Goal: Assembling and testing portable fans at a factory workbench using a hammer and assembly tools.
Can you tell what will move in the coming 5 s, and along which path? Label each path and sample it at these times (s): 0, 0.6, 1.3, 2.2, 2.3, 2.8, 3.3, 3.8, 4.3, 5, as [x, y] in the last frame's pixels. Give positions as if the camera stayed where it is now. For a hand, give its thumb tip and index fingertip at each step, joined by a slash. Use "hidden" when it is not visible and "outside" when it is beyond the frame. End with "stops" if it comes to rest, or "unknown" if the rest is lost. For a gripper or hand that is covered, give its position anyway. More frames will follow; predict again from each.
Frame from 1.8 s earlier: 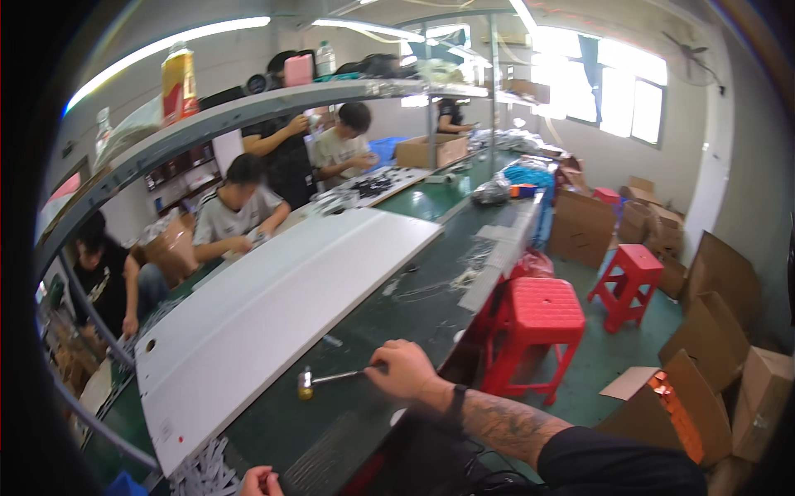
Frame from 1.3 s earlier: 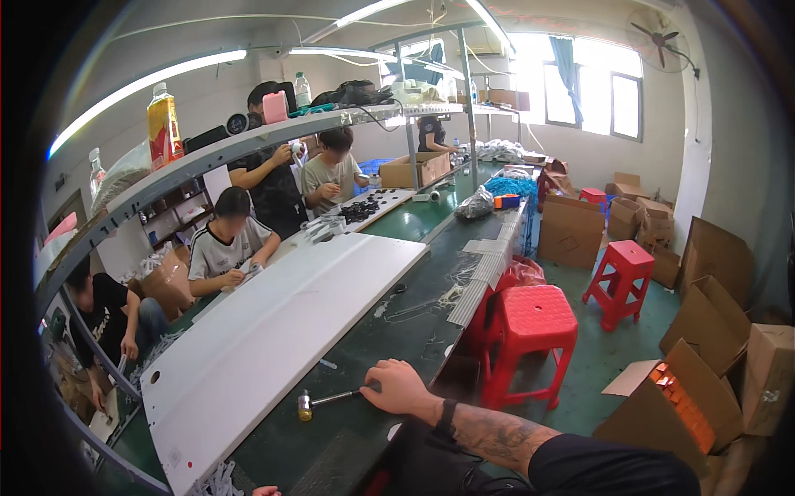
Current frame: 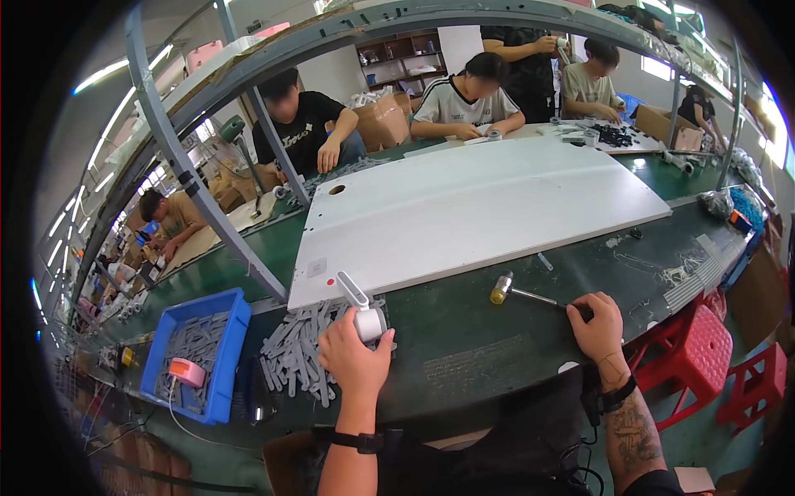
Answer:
yellow-headed mallet: [532, 296] [531, 297] [536, 297] [534, 296] [534, 297] [535, 298] [534, 295] [511, 341] [478, 349] [473, 349]
white handheld fan: [363, 310] [423, 332] [456, 347] [438, 354] [438, 354] [437, 354] [437, 354] [441, 353] stops
grey plastic cover strip: hidden hidden [375, 353] [375, 353] [375, 353] [377, 351] [401, 353] [419, 364] stops
left hand: [389, 335]/[351, 310] [441, 336]/[422, 316] [468, 363]/[452, 324] [410, 382]/[404, 372] [411, 381]/[403, 371] [374, 353]/[370, 349] [402, 361]/[400, 348] [421, 364]/[419, 357] stops

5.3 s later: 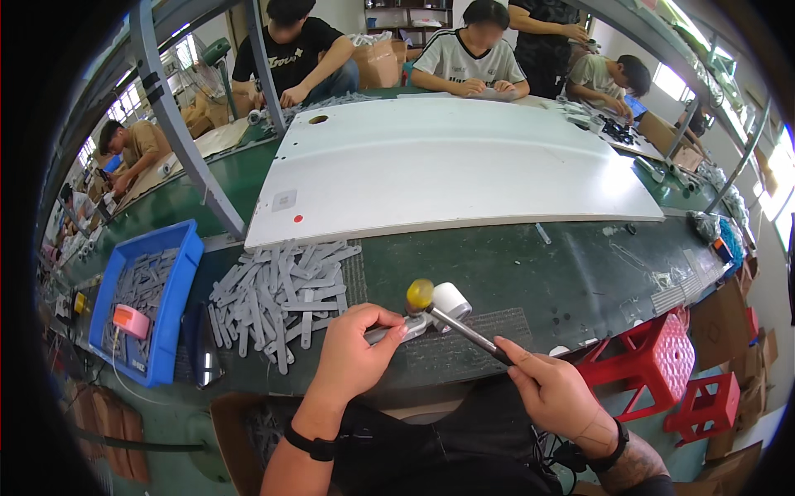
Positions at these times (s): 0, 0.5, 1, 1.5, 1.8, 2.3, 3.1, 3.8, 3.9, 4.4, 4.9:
yellow-headed mallet: [460, 327] [438, 338] [448, 329] [417, 345] [489, 306] [554, 270] [580, 249] [568, 252] [570, 252] [556, 267] [555, 266]
white handheld fan: [429, 317] [423, 320] [420, 321] [426, 318] [425, 311] [521, 232] [495, 275] [509, 113] [519, 107] hidden hidden
white handheld fan: hidden hidden hidden hidden hidden hidden hidden [361, 77] [361, 77] [361, 77] [399, 229]
grey plastic cover strip: [396, 330] [387, 337] [389, 335] [398, 330] [395, 321] [499, 227] hidden hidden hidden hidden hidden
left hand: [401, 331]/[398, 325] [392, 352]/[374, 337] [392, 350]/[375, 338] [397, 347]/[375, 335] [395, 337]/[382, 323] [418, 293]/[407, 273] [466, 292]/[454, 285] [434, 247]/[429, 241] [411, 276]/[407, 272] [396, 309]/[388, 314] [380, 256]/[353, 209]
right hand: [518, 372]/[505, 336] [511, 374]/[495, 336] [512, 367]/[496, 331] [485, 379]/[468, 345] [536, 357]/[528, 324] [578, 313]/[582, 286] [593, 287]/[601, 283] [586, 286]/[594, 283] [588, 286]/[596, 284] [582, 293]/[592, 290] [582, 292]/[592, 289]

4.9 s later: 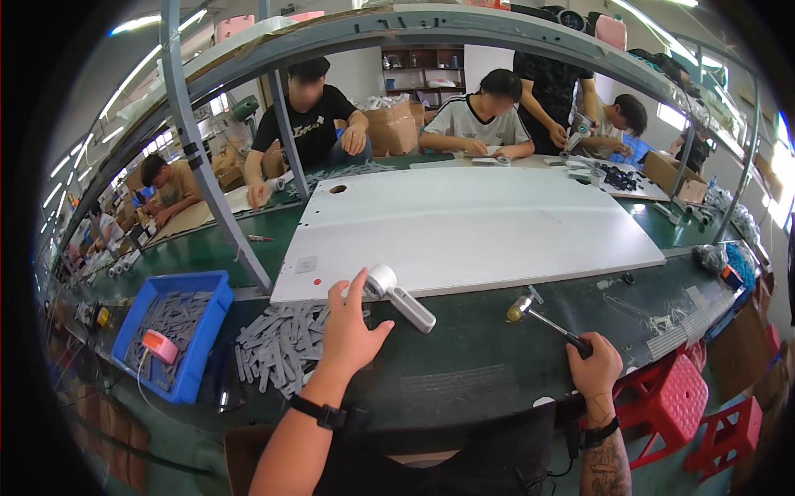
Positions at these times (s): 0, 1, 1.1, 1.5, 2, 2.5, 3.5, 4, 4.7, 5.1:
yellow-headed mallet: [547, 322] [549, 319] [547, 319] [548, 319] [551, 318] [543, 321] [486, 368] [444, 374] [465, 330] [465, 321]
white handheld fan: [396, 295] [409, 371] [408, 370] [409, 369] [409, 369] [409, 369] [414, 369] [418, 369] stops
grey plastic cover strip: hidden hidden hidden hidden hidden [371, 365] [394, 380] stops
left hand: [383, 317]/[361, 276] [385, 387]/[376, 383] [384, 387]/[375, 383] [327, 367]/[312, 366] [315, 338]/[314, 332] [374, 372]/[373, 353] [398, 379]/[395, 368] [405, 381]/[397, 377] stops
right hand: [574, 345]/[583, 341] [580, 343]/[589, 338] [578, 343]/[587, 337] [582, 343]/[590, 336] [582, 340]/[589, 334] [571, 344]/[581, 335] [523, 401]/[521, 381] [496, 404]/[481, 376] [513, 389]/[502, 357] [517, 384]/[504, 347]

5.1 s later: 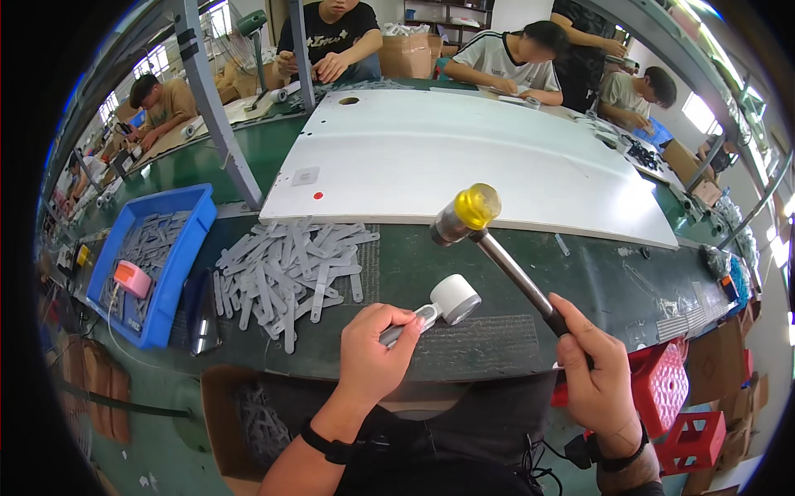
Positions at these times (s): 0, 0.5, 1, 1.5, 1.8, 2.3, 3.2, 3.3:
yellow-headed mallet: [504, 262] [508, 271] [473, 308] [428, 349] [483, 291] [610, 239] [545, 274] [546, 275]
white handheld fan: [435, 310] [430, 312] [433, 312] [431, 311] [430, 311] [509, 196] hidden hidden
grey plastic cover strip: [407, 325] [400, 329] [406, 328] [406, 326] [404, 326] [487, 199] hidden hidden
left hand: [417, 322]/[408, 321] [395, 352]/[378, 338] [403, 350]/[384, 341] [401, 349]/[382, 341] [402, 348]/[384, 338] [461, 238]/[444, 217] [377, 318]/[367, 321] [380, 318]/[370, 321]
right hand: [555, 344]/[547, 299] [562, 352]/[556, 305] [530, 364]/[517, 327] [501, 382]/[481, 347] [542, 344]/[533, 310] [615, 285]/[622, 266] [571, 298]/[585, 295] [573, 298]/[586, 295]

